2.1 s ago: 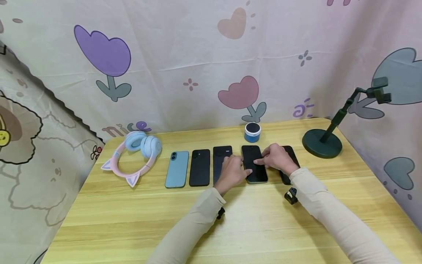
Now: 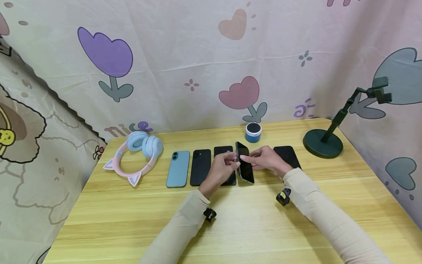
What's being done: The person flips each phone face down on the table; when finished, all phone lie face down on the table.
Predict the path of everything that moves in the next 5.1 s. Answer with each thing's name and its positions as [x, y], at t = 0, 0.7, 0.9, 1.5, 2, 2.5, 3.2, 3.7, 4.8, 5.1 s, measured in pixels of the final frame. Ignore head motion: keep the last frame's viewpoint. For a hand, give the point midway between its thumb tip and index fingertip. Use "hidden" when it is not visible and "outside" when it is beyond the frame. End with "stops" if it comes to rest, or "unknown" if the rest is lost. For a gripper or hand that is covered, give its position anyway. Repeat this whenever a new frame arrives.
left hand: [235, 160] [239, 156] [241, 157] [246, 157] [247, 161] [250, 165] [249, 168] [248, 166] [270, 175] [274, 179]
right hand: [242, 157] [240, 155] [241, 155] [242, 154] [247, 154] [250, 155] [252, 158] [254, 158] [290, 156] [292, 160]

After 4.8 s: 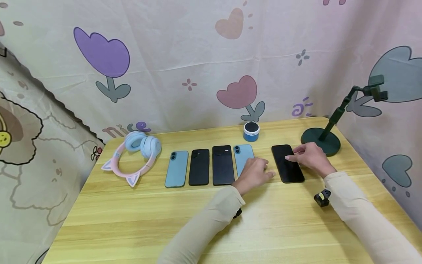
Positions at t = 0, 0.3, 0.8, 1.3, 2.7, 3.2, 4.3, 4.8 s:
black phone: [288, 164] [288, 163] [287, 163] [284, 163] [273, 159] [271, 159] [267, 159] [266, 158]
left hand: [268, 174] [272, 178] [277, 177] [276, 177] [269, 168] [266, 161] stops
right hand: [288, 155] [290, 158] [288, 159] [286, 158] [274, 155] [270, 156] [265, 154] [263, 152]

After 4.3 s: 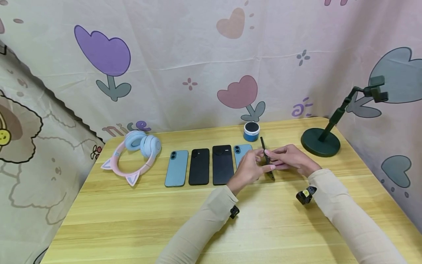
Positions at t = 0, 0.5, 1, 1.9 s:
left hand: [267, 158] [268, 158] [270, 160] [270, 167]

